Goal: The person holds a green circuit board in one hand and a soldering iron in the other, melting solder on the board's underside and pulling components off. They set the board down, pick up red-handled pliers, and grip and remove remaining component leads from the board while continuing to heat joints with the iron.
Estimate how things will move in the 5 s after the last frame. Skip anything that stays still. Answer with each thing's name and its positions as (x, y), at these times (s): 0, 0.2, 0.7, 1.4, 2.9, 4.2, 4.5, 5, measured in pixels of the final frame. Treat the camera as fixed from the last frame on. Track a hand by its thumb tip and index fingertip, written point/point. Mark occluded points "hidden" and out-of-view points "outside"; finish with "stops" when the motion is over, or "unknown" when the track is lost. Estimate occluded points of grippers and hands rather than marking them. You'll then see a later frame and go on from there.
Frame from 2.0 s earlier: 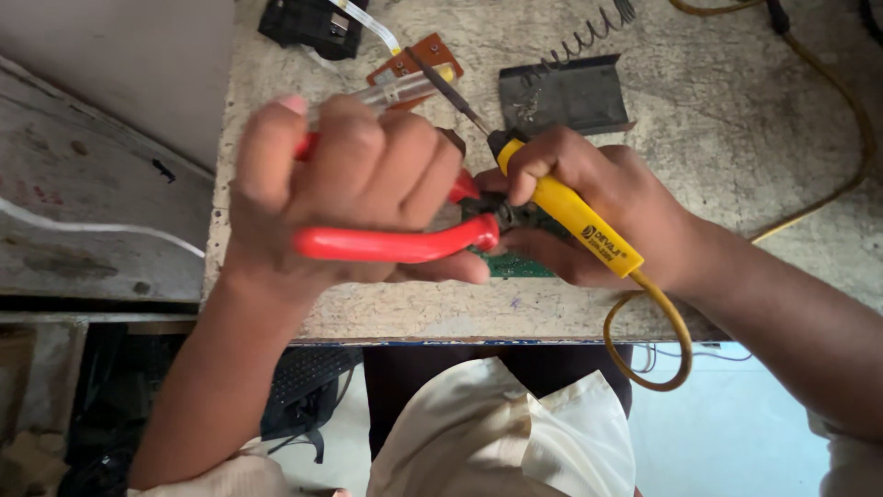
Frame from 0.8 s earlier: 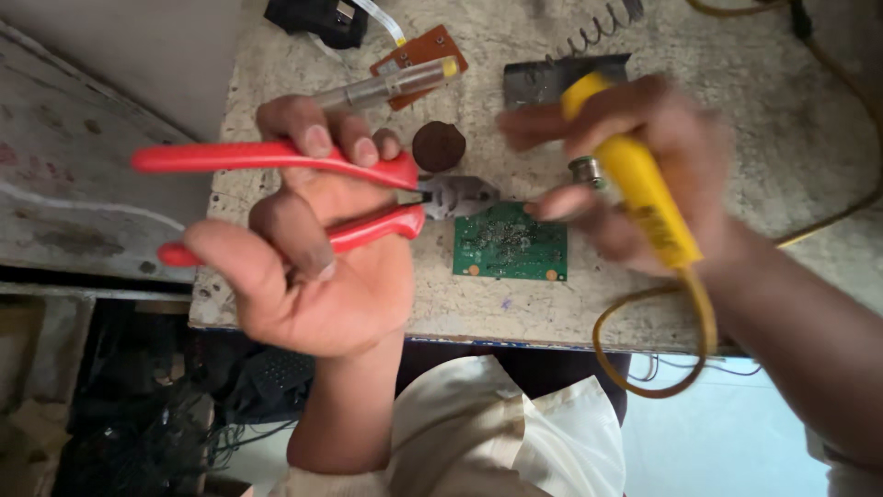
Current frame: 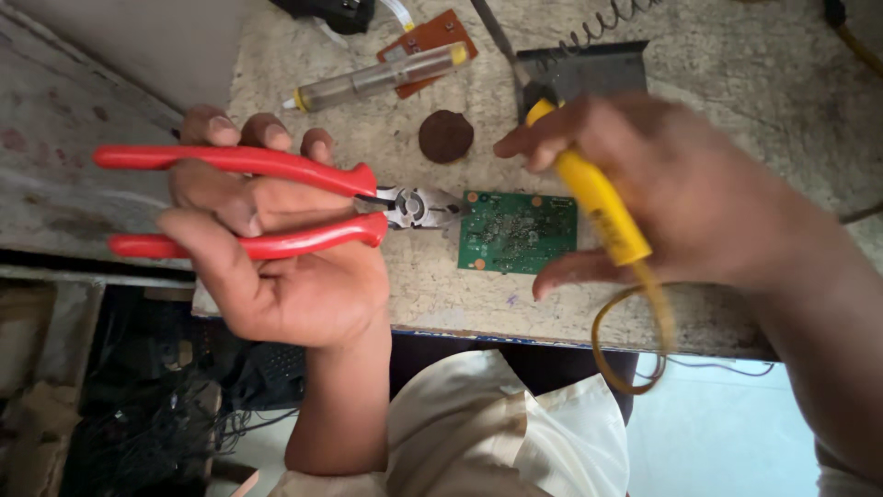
red-handled pliers: (304, 204) (308, 205) (338, 189) (331, 199) (317, 188) (274, 274) (271, 287) (267, 291)
yellow soldering iron: (555, 138) (527, 146) (505, 188) (610, 127) (543, 163) (582, 184) (577, 208) (578, 211)
left hand: (165, 231)/(277, 240) (159, 231)/(274, 236) (295, 159)/(294, 169) (285, 174)/(247, 152) (255, 202)/(253, 253) (238, 312)/(201, 320) (213, 313)/(189, 302) (204, 333)/(187, 315)
right hand: (543, 289)/(546, 165) (508, 282)/(521, 175) (478, 244)/(504, 203) (500, 213)/(555, 131) (515, 263)/(534, 190) (525, 269)/(563, 217) (508, 268)/(560, 238) (499, 269)/(554, 243)

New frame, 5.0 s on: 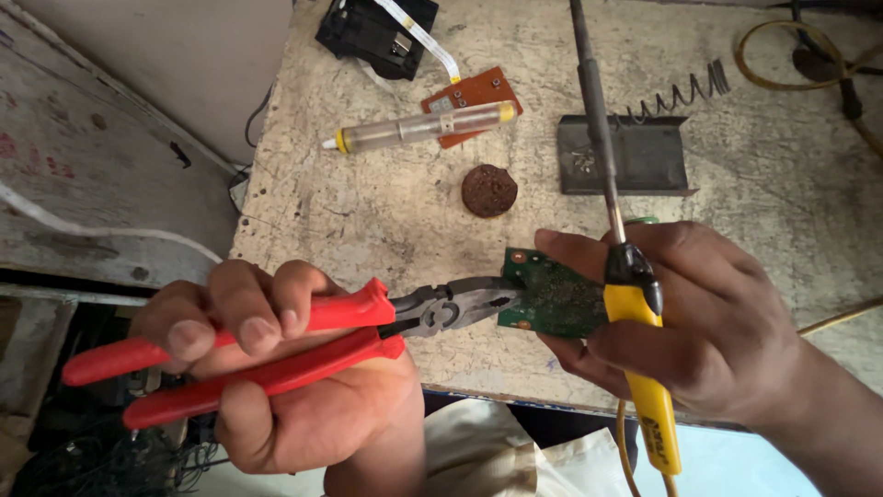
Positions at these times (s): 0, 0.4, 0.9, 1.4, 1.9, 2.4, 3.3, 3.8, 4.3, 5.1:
red-handled pliers: (304, 342) (308, 340) (300, 339) (297, 334) (303, 352) (310, 344) (316, 314) (325, 321) (307, 308) (313, 342)
yellow soldering iron: (631, 283) (616, 266) (611, 254) (616, 246) (604, 259) (595, 257) (625, 226) (631, 216) (620, 227) (607, 236)
green circuit board: (561, 295) (558, 290) (554, 287) (557, 284) (552, 287) (546, 288) (561, 277) (568, 271) (560, 279) (553, 277)
left hand: (238, 390)/(217, 367) (217, 437)/(243, 410) (176, 449)/(283, 408) (169, 441)/(276, 405) (145, 438)/(263, 398) (152, 437)/(268, 400) (183, 368)/(161, 303) (179, 353)/(204, 352) (177, 399)/(189, 359) (185, 470)/(185, 418)
right hand: (537, 329)/(616, 318) (534, 324)/(602, 303) (539, 329)/(597, 294) (541, 331)/(601, 289) (539, 320)/(594, 296) (537, 326)/(583, 294) (543, 331)/(619, 268) (542, 321)/(615, 254) (543, 331)/(609, 267) (539, 323)/(588, 277)

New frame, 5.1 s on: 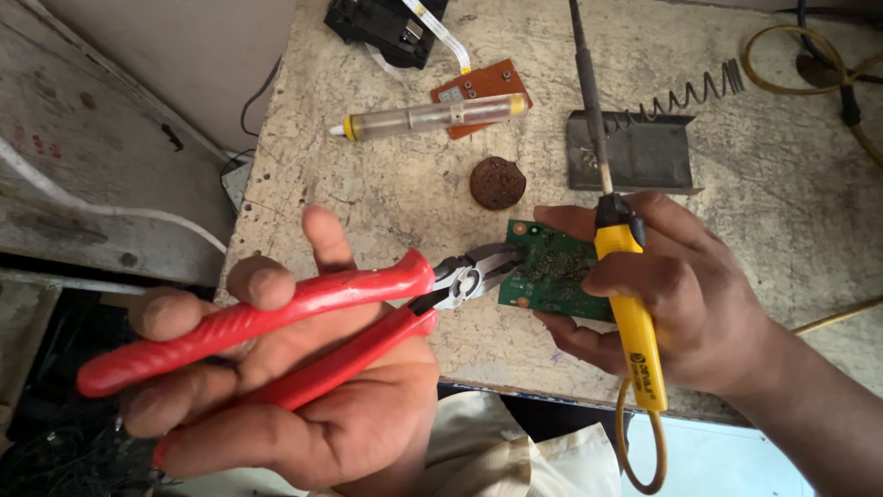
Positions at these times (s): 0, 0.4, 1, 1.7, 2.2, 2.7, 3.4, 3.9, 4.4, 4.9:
red-handled pliers: (317, 331) (315, 316) (309, 309) (312, 319) (338, 357) (370, 374) (300, 320) (309, 325) (347, 342) (325, 317)
yellow soldering iron: (617, 232) (612, 228) (611, 230) (611, 235) (596, 240) (591, 240) (613, 222) (606, 230) (588, 234) (599, 227)
left hand: (184, 459)/(187, 406) (178, 444)/(180, 376) (178, 425)/(154, 359) (175, 432)/(127, 361) (244, 487)/(261, 448) outside/(340, 470) (174, 452)/(239, 384) (180, 457)/(260, 386) (194, 458)/(287, 394) (185, 438)/(176, 384)
right hand: (543, 318)/(599, 273) (540, 318)/(599, 266) (538, 318)/(595, 268) (546, 320)/(600, 274) (532, 319)/(581, 278) (529, 320)/(579, 276) (539, 317)/(606, 263) (531, 310)/(584, 268) (525, 312)/(576, 271) (534, 309)/(581, 263)

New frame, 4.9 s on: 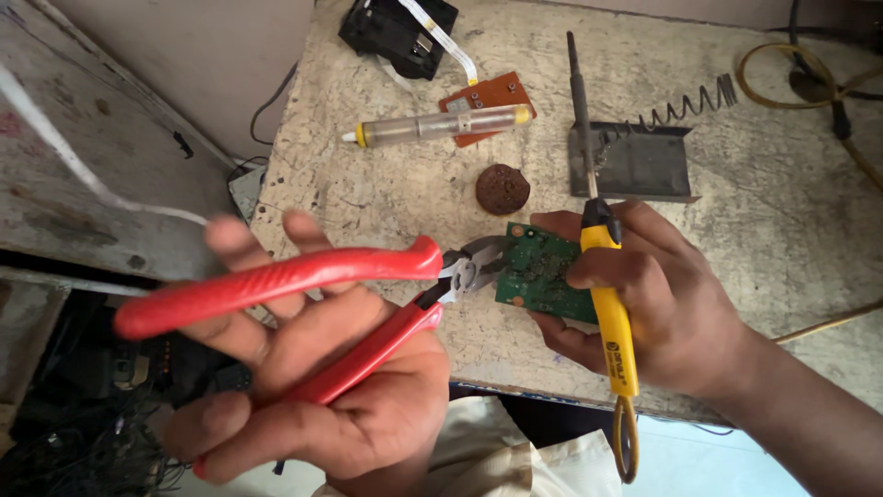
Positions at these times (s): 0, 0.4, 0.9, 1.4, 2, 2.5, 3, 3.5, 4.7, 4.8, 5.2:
red-handled pliers: (338, 315) (358, 348) (372, 357) (381, 364) (377, 365) (389, 376) (390, 392) (365, 383) (366, 305) (368, 303) (381, 294)
yellow soldering iron: (600, 233) (595, 240) (589, 243) (591, 237) (586, 237) (597, 250) (601, 253) (598, 250) (730, 269) (734, 269) (741, 264)
green circuit board: (552, 273) (549, 275) (546, 275) (546, 270) (542, 270) (549, 273) (547, 277) (545, 277) (619, 327) (622, 328) (631, 330)
left hand: (204, 427)/(198, 375) (271, 470)/(289, 429) (354, 425)/(316, 394) (406, 361)/(317, 400) (405, 353)/(332, 364) (430, 358)/(347, 411) (449, 365)/(376, 397) (353, 427)/(288, 412) (270, 350)/(244, 261) (278, 343)/(261, 263) (305, 314)/(263, 237)
right hand: (537, 314)/(583, 267) (532, 308)/(580, 276) (534, 310)/(576, 279) (533, 313)/(576, 275) (530, 311)/(572, 274) (539, 305)/(581, 283) (534, 311)/(588, 286) (534, 308)/(584, 283) (595, 385)/(728, 312) (598, 388)/(728, 312) (608, 389)/(728, 312)

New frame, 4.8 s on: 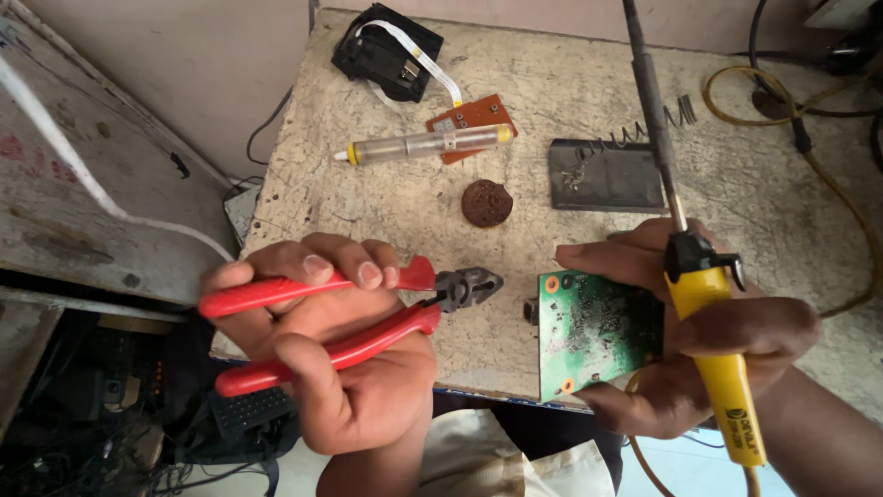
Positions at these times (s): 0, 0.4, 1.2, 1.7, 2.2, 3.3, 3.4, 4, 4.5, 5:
red-handled pliers: (359, 313) (372, 304) (482, 361) (475, 369) (470, 372) (474, 371) (474, 371) (489, 366) (517, 371) (538, 398)
yellow soldering iron: (698, 275) (704, 269) (686, 238) (636, 246) (618, 245) (693, 247) (699, 247) (713, 249) (709, 270) (719, 276)
green circuit board: (599, 333) (607, 334) (634, 317) (600, 310) (593, 312) (606, 329) (606, 329) (600, 322) (599, 290) (605, 294)
left hand: (273, 351)/(257, 276) (298, 324)/(259, 252) (602, 354)/(504, 285) (575, 326)/(497, 296) (556, 317)/(482, 308) (564, 342)/(491, 310) (563, 338)/(491, 309) (581, 338)/(508, 303) (609, 352)/(539, 318) (622, 385)/(561, 348)
right hand: (580, 392)/(692, 314) (589, 393)/(693, 314) (672, 386)/(704, 270) (649, 363)/(658, 281) (637, 365)/(636, 288) (611, 382)/(701, 305) (605, 380)/(705, 302) (600, 368)/(721, 296) (580, 364)/(693, 311) (581, 354)/(675, 298)

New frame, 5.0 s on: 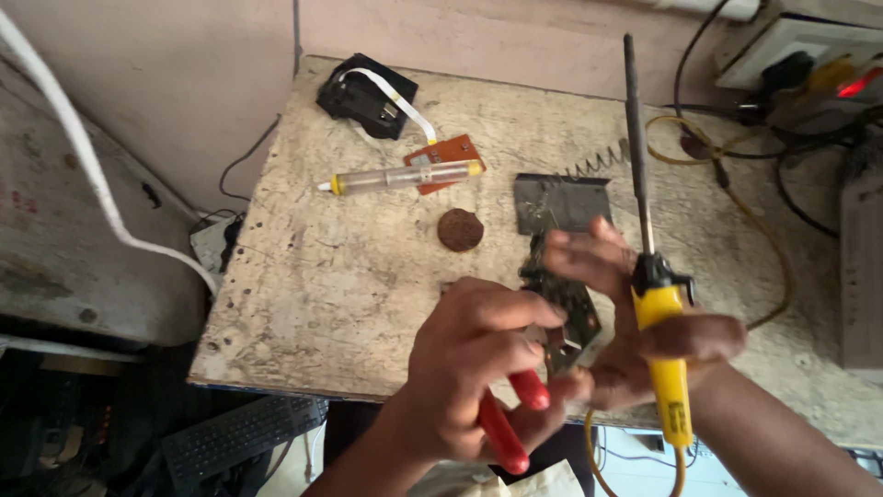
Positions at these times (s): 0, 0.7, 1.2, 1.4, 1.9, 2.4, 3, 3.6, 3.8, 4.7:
red-handled pliers: (510, 407) (518, 351) (539, 362) stops
yellow soldering iron: (657, 291) (700, 202) (673, 222) (644, 236) outside (859, 258) (826, 227) (823, 294) (822, 305) (808, 305)
green circuit board: (566, 311) (605, 231) (593, 250) (579, 262) (591, 233) (597, 258) (594, 257) (599, 245) stops
left hand: (583, 390)/(529, 354) (587, 473)/(599, 375) (558, 277)/(524, 240) (580, 259)/(551, 256) (502, 218)/(533, 238) (497, 242)/(545, 264) (496, 246)/(540, 264) (530, 284)/(552, 268) (535, 290)/(556, 269) (535, 292)/(537, 274)
right hand: (547, 368)/(622, 311) (585, 267)/(692, 236) (566, 293)/(664, 259) (555, 311)/(628, 275) (763, 275)/(832, 234) (820, 285)/(835, 248) (817, 309)/(817, 288) (823, 320)/(808, 315) (828, 321)/(808, 320) (880, 357)/(839, 319)

